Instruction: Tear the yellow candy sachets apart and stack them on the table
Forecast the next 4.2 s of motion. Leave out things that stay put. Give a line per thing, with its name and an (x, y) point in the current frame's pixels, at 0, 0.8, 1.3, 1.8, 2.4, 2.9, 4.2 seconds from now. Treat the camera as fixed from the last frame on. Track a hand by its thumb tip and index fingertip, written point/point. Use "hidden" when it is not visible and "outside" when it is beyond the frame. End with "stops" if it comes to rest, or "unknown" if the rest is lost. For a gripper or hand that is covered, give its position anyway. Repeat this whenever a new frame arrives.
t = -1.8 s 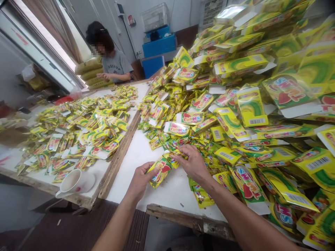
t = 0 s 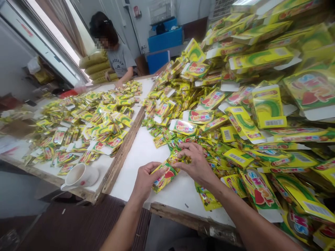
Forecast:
yellow watermelon candy box: (164, 176) (164, 178) (163, 181) (83, 116) hidden hidden hidden
yellow candy sachet: (160, 141) (160, 141) (160, 141) (160, 141) (160, 141) (160, 141) (176, 158)
left hand: (166, 169)/(165, 166) (165, 169)/(163, 167) (171, 173)/(170, 171) (96, 118)/(78, 117) (119, 128)/(110, 124) (153, 119)/(147, 114) (156, 154)/(156, 155)
right hand: (175, 163)/(177, 160) (170, 163)/(169, 171) (166, 176)/(167, 178) (178, 155)/(177, 151) (175, 159)/(174, 157) (178, 157)/(175, 158) (175, 158)/(175, 153)

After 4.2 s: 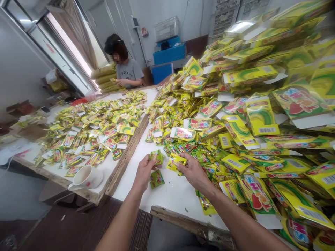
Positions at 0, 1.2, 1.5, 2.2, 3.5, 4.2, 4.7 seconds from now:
yellow candy sachet: (176, 163) (180, 162) (181, 161) (186, 154) (179, 159) hidden hidden
left hand: (158, 157)/(158, 159) (158, 137)/(161, 130) (155, 124)/(162, 123) (170, 165)/(167, 165) (173, 176)/(172, 167) (176, 175)/(173, 167) unknown
right hand: (175, 162)/(175, 158) (177, 160)/(176, 159) (181, 159)/(179, 156) (186, 154)/(183, 149) (178, 162)/(180, 159) (171, 171)/(170, 167) (161, 186)/(151, 177)

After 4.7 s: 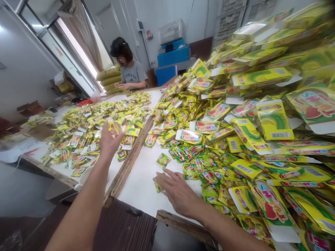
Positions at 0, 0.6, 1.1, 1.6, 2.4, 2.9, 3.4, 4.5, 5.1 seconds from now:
green candy sachet: (158, 184) (180, 165) hidden hidden hidden hidden hidden hidden hidden
yellow watermelon candy box: (189, 137) (189, 137) (189, 137) (189, 137) (189, 137) (186, 138) (170, 138) (174, 173) (172, 173)
green candy sachet: hidden hidden hidden (190, 159) (181, 168) (193, 160) (191, 162) (190, 161) (183, 162)
right hand: (168, 190)/(157, 181) (186, 172)/(177, 167) (188, 183)/(179, 176) (188, 161)/(187, 162) (180, 168)/(181, 166) (188, 160)/(188, 156) (186, 162)/(185, 159) (186, 164)/(186, 157) (184, 164)/(184, 165)

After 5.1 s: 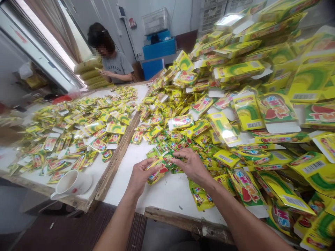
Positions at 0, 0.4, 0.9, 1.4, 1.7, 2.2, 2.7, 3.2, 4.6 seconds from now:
yellow watermelon candy box: (158, 169) (157, 173) (160, 172) (108, 124) hidden hidden hidden hidden hidden
green candy sachet: hidden hidden (151, 155) (151, 155) (151, 154) (161, 160) (175, 153) (179, 150) (169, 158)
left hand: (160, 167)/(158, 160) (159, 165)/(157, 163) (162, 173)/(163, 168) (121, 127)/(113, 121) (148, 138)/(142, 129) (153, 143)/(147, 133) (148, 141)/(148, 133) (171, 133)/(164, 137) (146, 139)/(138, 128)
right hand: (169, 159)/(170, 160) (164, 165)/(166, 170) (163, 171)/(160, 165) (157, 168)/(152, 156) (152, 169)/(146, 164) (168, 166)/(160, 163) (174, 153)/(174, 147) (177, 149)/(177, 149) (168, 158)/(167, 156)

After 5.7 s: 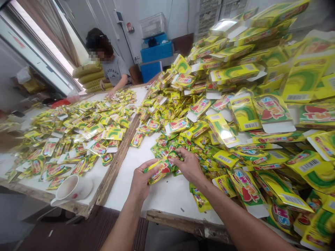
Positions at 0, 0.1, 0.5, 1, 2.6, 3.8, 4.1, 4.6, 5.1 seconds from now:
yellow watermelon candy box: (137, 139) (137, 139) (137, 139) (137, 139) (137, 139) (137, 139) (137, 139) (140, 135) (145, 155)
green candy sachet: hidden hidden hidden hidden (170, 150) (171, 159) (167, 157) (171, 161) (177, 152)
green candy sachet: hidden hidden hidden hidden hidden (161, 156) (159, 156) (152, 165) (152, 165)
right hand: (171, 157)/(172, 153) (170, 158)/(172, 153) (169, 157)/(170, 159) (161, 169)/(158, 171) (171, 154)/(169, 151) (168, 155)/(178, 160) (166, 156)/(167, 155) (166, 160)/(166, 158) (171, 151)/(171, 149)

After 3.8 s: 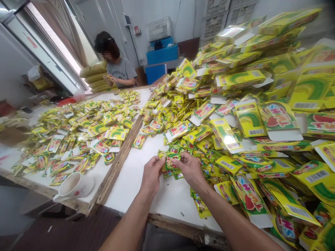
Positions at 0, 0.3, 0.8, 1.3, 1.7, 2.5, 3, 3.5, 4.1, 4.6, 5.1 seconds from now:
yellow watermelon candy box: (139, 141) (139, 141) (143, 136) (147, 156) (159, 171) (160, 173) (160, 174) (117, 115) hidden hidden hidden
green candy sachet: (172, 162) (169, 160) (172, 163) (179, 155) (180, 157) (170, 160) hidden hidden hidden hidden hidden
green candy sachet: (163, 158) (161, 158) (154, 167) stops
yellow watermelon candy box: hidden hidden hidden hidden hidden hidden hidden hidden (177, 128) (141, 159) (141, 159)
left hand: (167, 157)/(164, 158) (169, 162)/(164, 159) (150, 139)/(140, 135) (150, 159)/(148, 157) (159, 168)/(160, 166) (162, 170)/(162, 163) (163, 166)/(166, 164) (124, 116)/(115, 112) (177, 135)/(171, 126) (158, 142)/(154, 141) (173, 142)/(167, 141)
right hand: (170, 158)/(180, 163) (168, 159)/(169, 157) (168, 163)/(167, 160) (173, 154)/(173, 151) (174, 159)/(173, 154) (166, 167)/(167, 166) (165, 171)/(164, 171) (170, 160)/(171, 153) (181, 156)/(177, 152) (175, 159)/(172, 154) (177, 156)/(174, 152)

